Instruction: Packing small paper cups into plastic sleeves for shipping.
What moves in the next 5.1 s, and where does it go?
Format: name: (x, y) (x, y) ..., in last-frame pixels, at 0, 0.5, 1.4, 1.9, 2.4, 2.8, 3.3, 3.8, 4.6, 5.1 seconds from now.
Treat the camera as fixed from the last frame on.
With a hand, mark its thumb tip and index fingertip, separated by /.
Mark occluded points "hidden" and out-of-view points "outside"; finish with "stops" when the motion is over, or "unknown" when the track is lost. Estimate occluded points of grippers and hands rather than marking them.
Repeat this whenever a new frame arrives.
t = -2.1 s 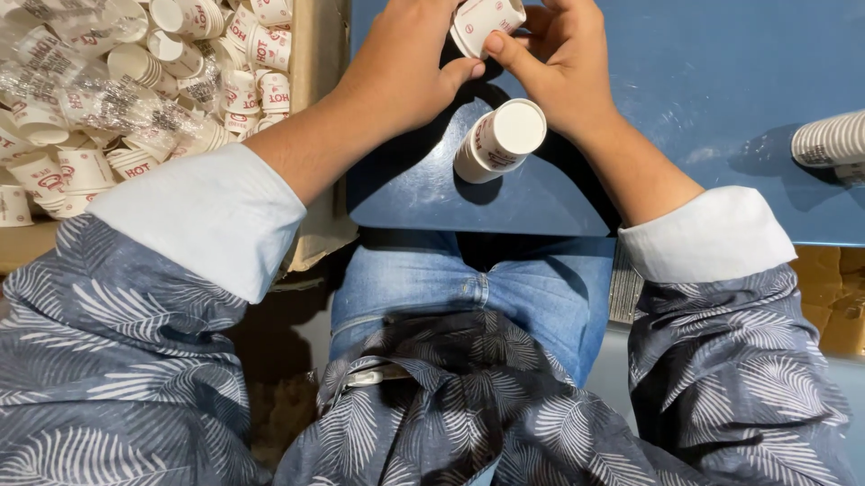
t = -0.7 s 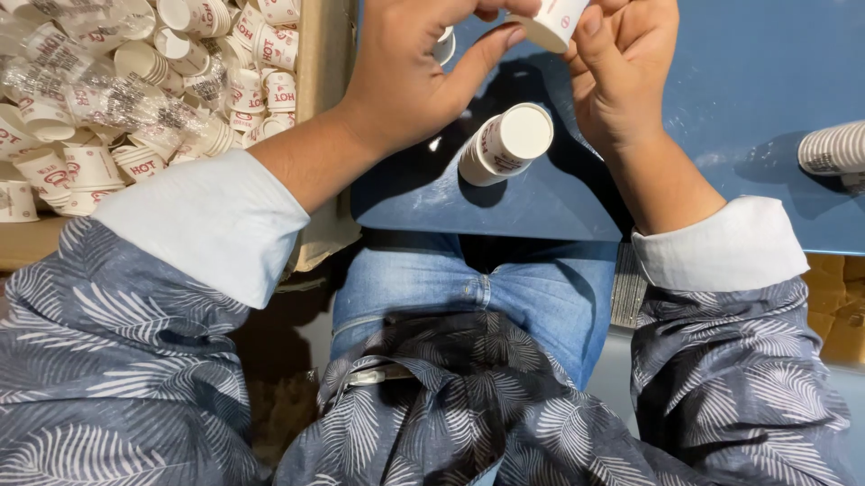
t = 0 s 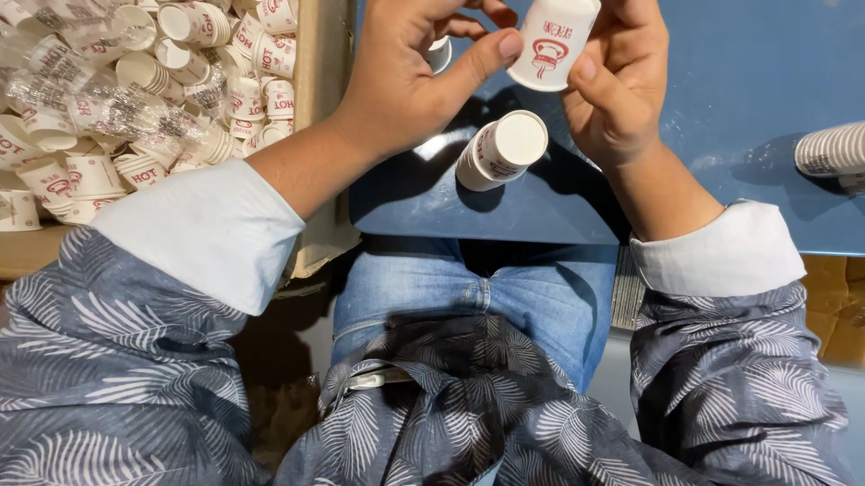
white paper cup with red print: (553, 40) (560, 120) (529, 128) (522, 135) (518, 136) (518, 136) (518, 136) hidden hidden hidden
white paper cup with red print: (438, 53) hidden hidden hidden hidden (450, 37) (536, 39) (571, 114) (521, 135) (510, 108)
stack of nested white paper cups: (497, 153) (497, 153) (497, 153) (497, 153) (497, 153) (497, 153) (497, 153) (497, 153) (497, 153) (499, 129)
left hand: (515, 41)/(523, 13) (512, 121)/(539, 88) (504, 117)/(496, 113) (503, 130)/(488, 122) unknown
right hand: (587, 63)/outside (570, 147)/(603, 79) (536, 150)/(555, 102) (527, 157)/(546, 119) (621, 78)/(565, 4) (599, 22)/(482, 19) (613, 110)/(578, 35) (567, 153)/(628, 101) (515, 162)/(551, 116) (476, 168)/(526, 65)

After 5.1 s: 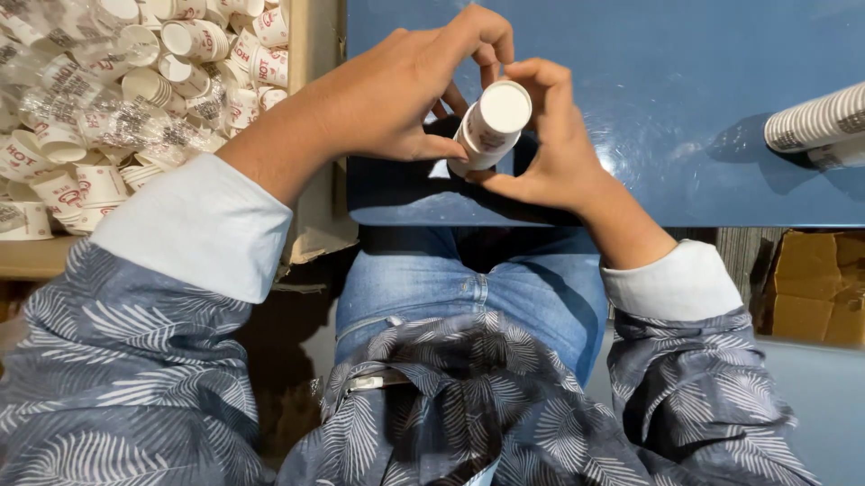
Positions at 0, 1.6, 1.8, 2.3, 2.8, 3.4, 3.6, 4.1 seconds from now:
white paper cup with red print: (499, 116) (490, 59) stops
stack of nested white paper cups: (485, 136) (477, 87) stops
left hand: (474, 156)/(503, 50) (397, 224)/(396, 139) (388, 237)/(380, 157) (356, 231)/(342, 150) (169, 100)/(140, 56) (204, 92)/(169, 71) (188, 13)/(164, 10) outside
right hand: (469, 175)/(513, 75) (462, 163)/(521, 49) (469, 176)/(514, 131) (346, 224)/(347, 152) (214, 57)/(164, 18) (220, 144)/(199, 112) (343, 137)/(340, 105) outside

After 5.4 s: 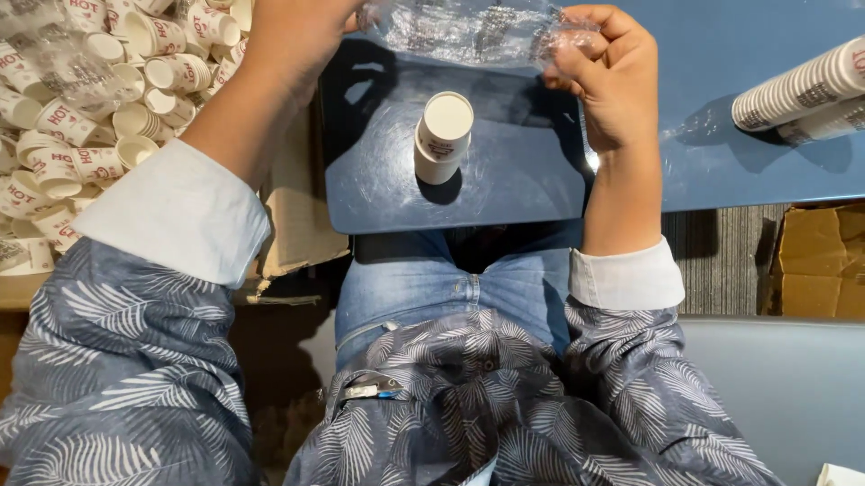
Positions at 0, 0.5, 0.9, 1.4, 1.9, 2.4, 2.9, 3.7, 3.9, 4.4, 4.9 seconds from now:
stack of nested white paper cups: (441, 143) (441, 143) (441, 143) (441, 143) (441, 143) (441, 143) (441, 143) (456, 156) (524, 151) (573, 132) (541, 141)
clear plastic sleeve with black print: (466, 32) (471, 31) (482, 32) (491, 22) (472, 19) (461, 21) (435, 80) (440, 89) (444, 106) (417, 94) (417, 94)
left hand: outside outside (374, 3)/outside outside/(377, 7) outside outside (365, 17)/(349, 7) (399, 100)/(410, 72) (407, 110)/(413, 75) (437, 202)/(470, 140) (474, 194)/(486, 139)
right hand: (558, 50)/(569, 17) (550, 63)/outside (566, 39)/outside (592, 19)/outside (555, 48)/outside (563, 35)/outside (610, 103)/(623, 73) (423, 194)/(448, 149) (468, 187)/(487, 141) (503, 181)/(529, 127) (481, 193)/(498, 138)

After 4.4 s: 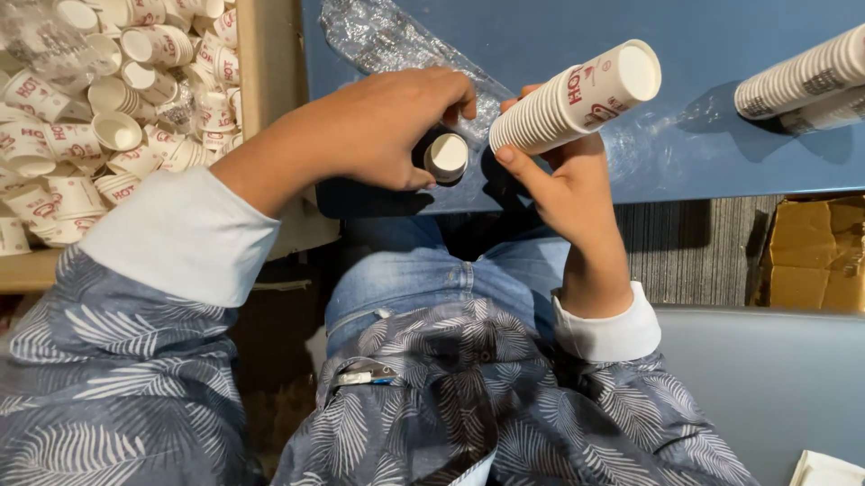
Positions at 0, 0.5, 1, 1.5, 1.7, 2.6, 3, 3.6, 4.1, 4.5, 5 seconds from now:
stack of nested white paper cups: (570, 103) (539, 111) (549, 95) (601, 71) (595, 67) (573, 50) (571, 53) (575, 64) (564, 72) (555, 70) (555, 115)
white paper cup with red print: (446, 157) (461, 146) (471, 150) (491, 135) (494, 133) (497, 132) (494, 130) (494, 143) (487, 150) (486, 149) hidden
left hand: (429, 175)/(464, 109) (466, 168)/(480, 109) (474, 168)/(501, 75) (497, 156)/(512, 83) (501, 155)/(511, 80) (497, 140)/(520, 70) (492, 140)/(520, 69) (471, 128)/(519, 79) (470, 130)/(522, 74) (476, 123)/(521, 69) (462, 137)/(506, 52)
right hand: (498, 153)/(525, 97) (475, 165)/(494, 107) (481, 155)/(503, 90) (517, 137)/(546, 76) (514, 133)/(543, 71) (511, 118)/(536, 64) (502, 124)/(526, 69) (515, 137)/(527, 68) (498, 146)/(506, 79) (490, 149)/(503, 87) (475, 162)/(498, 100)

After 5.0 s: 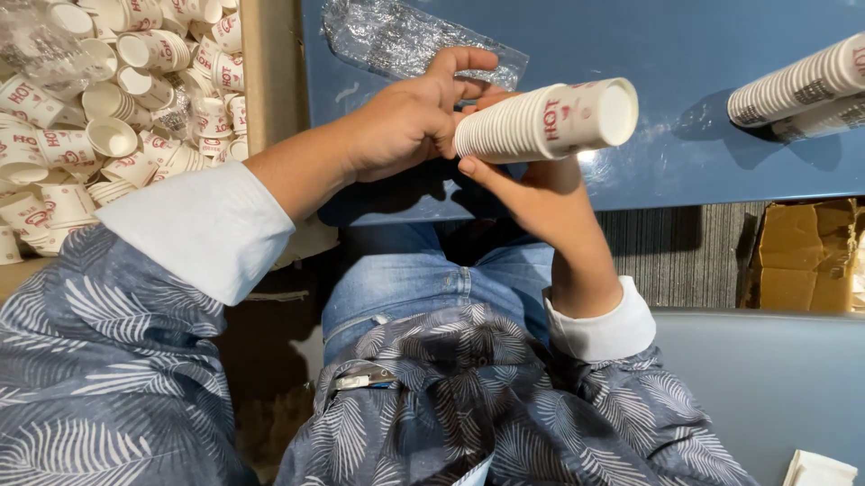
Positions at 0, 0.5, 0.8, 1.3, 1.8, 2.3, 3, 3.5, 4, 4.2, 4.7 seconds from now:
stack of nested white paper cups: (541, 123) (595, 114) (603, 139) (549, 177) (544, 185) (538, 189) (534, 170) (526, 158) (520, 146) (516, 133) (521, 154)
clear plastic sleeve with black print: (419, 42) (419, 42) (404, 59) (435, 81) (468, 79) (467, 84) (487, 85) (489, 92) (499, 107) (504, 111) (522, 139)
left hand: (450, 144)/(492, 61) (462, 138)/(495, 83) (481, 165)/(461, 102) (460, 108)/(460, 100) (490, 130)/(496, 121) (511, 157)/(519, 139) (516, 144)/(530, 134) (483, 69)/(496, 47) (509, 143)/(523, 70) (511, 152)/(523, 75) (514, 197)/(547, 120)
right hand: (463, 168)/(485, 108) (522, 173)/(533, 126) (547, 198)/(559, 153) (537, 246)/(536, 200) (555, 253)/(561, 211) (546, 247)/(558, 208) (530, 214)/(555, 142) (535, 229)/(570, 147) (524, 221)/(589, 147) (521, 219)/(591, 145) (514, 204)/(572, 141)

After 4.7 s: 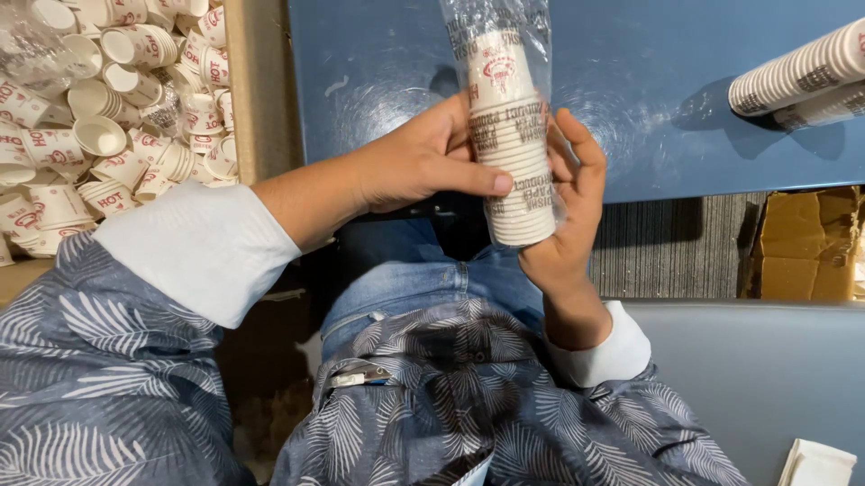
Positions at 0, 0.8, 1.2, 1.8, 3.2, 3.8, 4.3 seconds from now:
stack of nested white paper cups: (511, 139) (505, 142) (501, 123) (512, 98) (485, 76) (546, 132) (581, 59)
clear plastic sleeve with black print: (508, 119) (498, 124) (504, 123) (517, 109) (494, 78) (562, 126) (598, 53)
left hand: (505, 183)/(537, 104) (490, 101)/(500, 63) (506, 147)/(505, 95) (517, 160)/(525, 108) (494, 122)/(503, 82) (526, 219)/(550, 141) (567, 132)/(577, 60)
right hand: (504, 191)/(562, 125) (511, 184)/(542, 152) (508, 171)/(540, 182) (509, 157)/(547, 164) (495, 194)/(521, 186) (488, 192)/(559, 158) (568, 152)/(614, 114)

